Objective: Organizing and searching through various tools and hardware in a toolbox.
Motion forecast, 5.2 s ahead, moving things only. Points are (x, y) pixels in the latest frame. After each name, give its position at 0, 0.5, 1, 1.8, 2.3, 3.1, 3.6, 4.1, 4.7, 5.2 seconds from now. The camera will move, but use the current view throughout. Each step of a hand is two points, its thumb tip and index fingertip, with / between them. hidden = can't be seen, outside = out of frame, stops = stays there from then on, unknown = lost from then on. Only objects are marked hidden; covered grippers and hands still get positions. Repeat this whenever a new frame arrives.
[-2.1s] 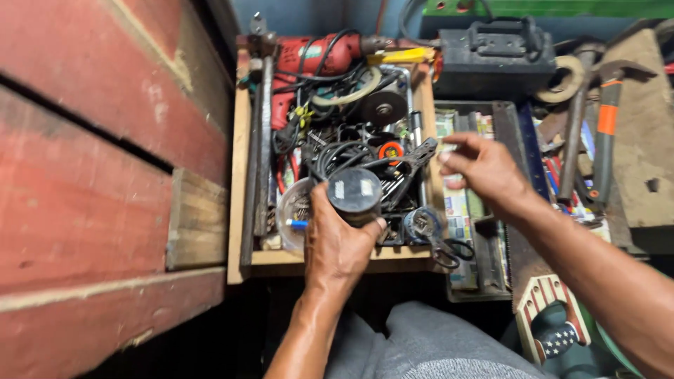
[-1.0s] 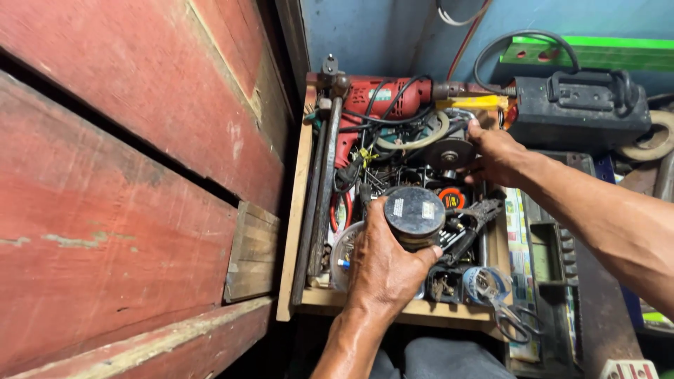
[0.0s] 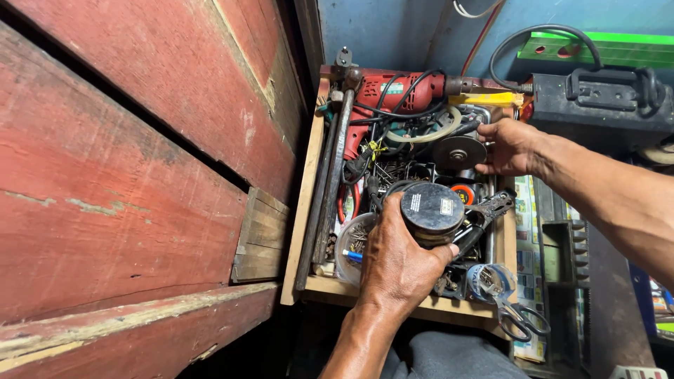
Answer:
jar with black lid: (432, 214) (438, 218) (451, 221) (531, 246) (568, 262) (544, 258) (612, 270) (641, 279) (650, 281) (651, 281)
T-handle socket wrench: hidden (505, 142) (598, 188) (673, 321) outside outside outside outside outside outside
left hand: (457, 249)/(411, 195) (464, 255)/(418, 200) (480, 265)/(439, 204) (603, 315)/(566, 233) outside/(632, 266) outside/(605, 264) outside outside outside outside
right hand: (479, 126)/(472, 136) (508, 139)/(508, 138) (636, 151)/(599, 161) outside outside outside outside outside outside outside

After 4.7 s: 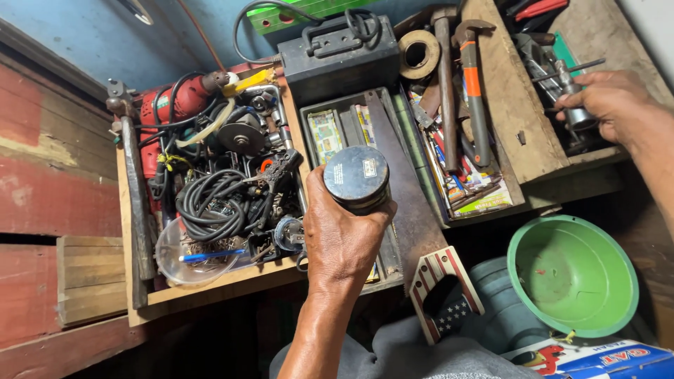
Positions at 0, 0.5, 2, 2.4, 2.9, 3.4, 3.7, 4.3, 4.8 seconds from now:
jar with black lid: (357, 180) (359, 180) (600, 23) (556, 26) (563, 28) stops
T-handle socket wrench: (574, 103) (561, 83) (561, 83) (561, 83) (561, 83) (561, 83) (561, 83) (561, 83) hidden
left hand: (393, 200)/(336, 167) (392, 202)/(334, 166) (416, 210)/(392, 183) (400, 216)/(371, 194) (382, 245)/(358, 220) (262, 261)/(258, 245) (194, 257)/(187, 239) (170, 217)/(148, 203) (165, 214)/(138, 200)
right hand: (566, 98)/(568, 83) (617, 62)/(633, 42) (590, 20)/outside (568, 17)/outside (576, 38)/(610, 7) (328, 218)/(333, 200) (264, 216)/(279, 198) (225, 176)/(228, 185) (207, 182)/(216, 185)

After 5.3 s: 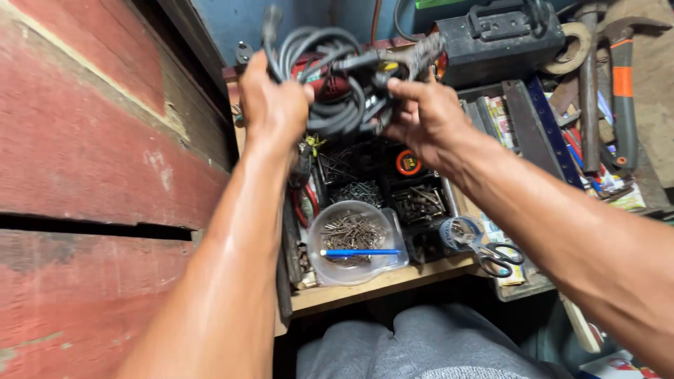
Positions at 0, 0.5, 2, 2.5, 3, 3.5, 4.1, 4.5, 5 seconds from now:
coiled black cable with clamp: (329, 79) (319, 53) (308, 65) stops
orange and black tape measure: (408, 162) (408, 162) (408, 162) (408, 162) (401, 165) (394, 161) (406, 175) (378, 178) (349, 193)
clear plastic tub of nails with blue pen: (351, 242) (351, 242) (351, 242) (351, 242) (351, 242) (351, 242) (358, 242) (359, 238) (343, 281)
left hand: (308, 88)/(290, 49) (284, 57)/(264, 27) (362, 238)/(339, 219) (381, 227)/(360, 207) (348, 251)/(330, 230) (329, 268)/(320, 241) (317, 237)/(319, 237) (315, 255)/(309, 249) (288, 314)/(282, 308)
right hand: (391, 83)/(387, 81) (378, 82)/(396, 61) (403, 40)/(409, 26) (431, 128)/(428, 115) (412, 180)/(413, 148) (404, 165)/(413, 158) (418, 178)/(430, 168) (391, 180)/(399, 170) (358, 201)/(360, 188)

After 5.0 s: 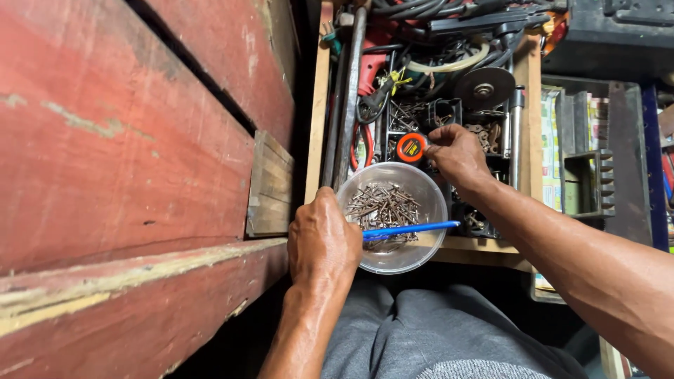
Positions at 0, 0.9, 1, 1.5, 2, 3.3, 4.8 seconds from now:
clear plastic tub of nails with blue pen: (390, 217) (374, 222) (372, 221) (395, 206) (419, 202) (409, 197) (409, 194)
left hand: (340, 217)/(335, 212) (312, 227)/(311, 215) (311, 225)/(309, 214) (343, 208)/(339, 203) (386, 210)/(378, 204) (381, 204)/(372, 198) (459, 198)/(452, 185)
right hand: (425, 151)/(429, 141) (364, 185)/(391, 171) (362, 182)/(384, 167) (451, 141)/(443, 137) (457, 193)/(453, 185) (493, 142)/(502, 116) (651, 197)/(659, 185)

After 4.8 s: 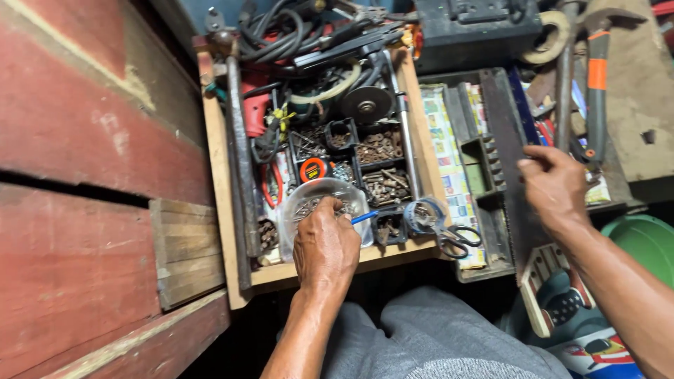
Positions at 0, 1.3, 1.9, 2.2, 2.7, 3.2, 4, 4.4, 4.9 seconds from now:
hand saw with stars-and-stripes handle: (523, 211) (603, 187) (443, 195) (367, 177) (319, 131) (317, 130) (325, 128) (320, 136) (323, 128)
claw hammer with orange and gray handle: (597, 74) (597, 74) (597, 74) (597, 74) (597, 74) (597, 74) (597, 74) (606, 68) (612, 48)
left hand: (344, 216)/(339, 203) (519, 246)/(489, 226) (366, 273)/(373, 243) (239, 196)/(234, 186) (219, 145)/(216, 128) (230, 142)/(225, 139) (245, 146)/(206, 155) (245, 147)/(217, 162) (244, 151)/(210, 152)
right hand: (516, 160)/(520, 147) (622, 235)/(612, 238) (465, 187)/(441, 186) (401, 157)/(393, 161) (348, 127)/(336, 146) (377, 170)/(371, 172) (596, 145)/(589, 138) (593, 120)/(617, 104) (591, 108)/(594, 107)

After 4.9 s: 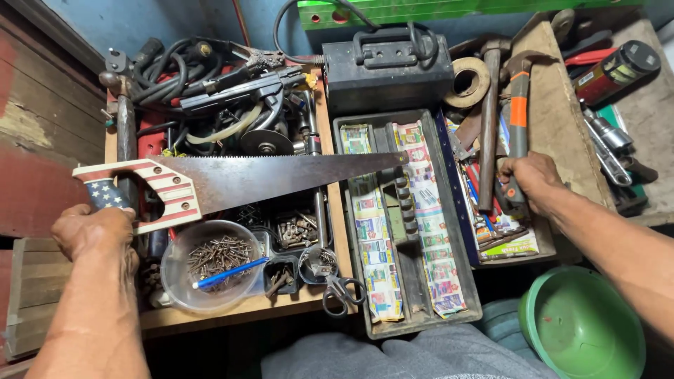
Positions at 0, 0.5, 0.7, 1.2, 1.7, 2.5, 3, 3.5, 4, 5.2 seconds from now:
hand saw with stars-and-stripes handle: (230, 183) (237, 184) (231, 180) (212, 172) (166, 145) (136, 136) (128, 138) (139, 136) (161, 149) (209, 153)
claw hammer with orange and gray handle: (518, 112) (556, 112) (558, 123) (533, 144) (509, 158) (348, 178) (355, 186) (347, 194) (346, 200) (345, 205)
left hand: (131, 209)/(94, 209) (151, 212)/(115, 214) (145, 196)/(97, 204) (111, 203)/(97, 198) (42, 218)/(15, 206) (14, 219)/outside (0, 220)/outside (16, 215)/(8, 184) (33, 220)/(30, 201) (115, 244)/(102, 231)
right hand: (503, 169)/(507, 168) (529, 180)/(537, 177) (530, 192)/(538, 192) (506, 208)/(511, 211) (486, 222)/(492, 229) (346, 241)/(351, 245) (357, 235)/(374, 231) (347, 246)/(365, 232) (355, 251)/(370, 234) (376, 210)/(375, 199)

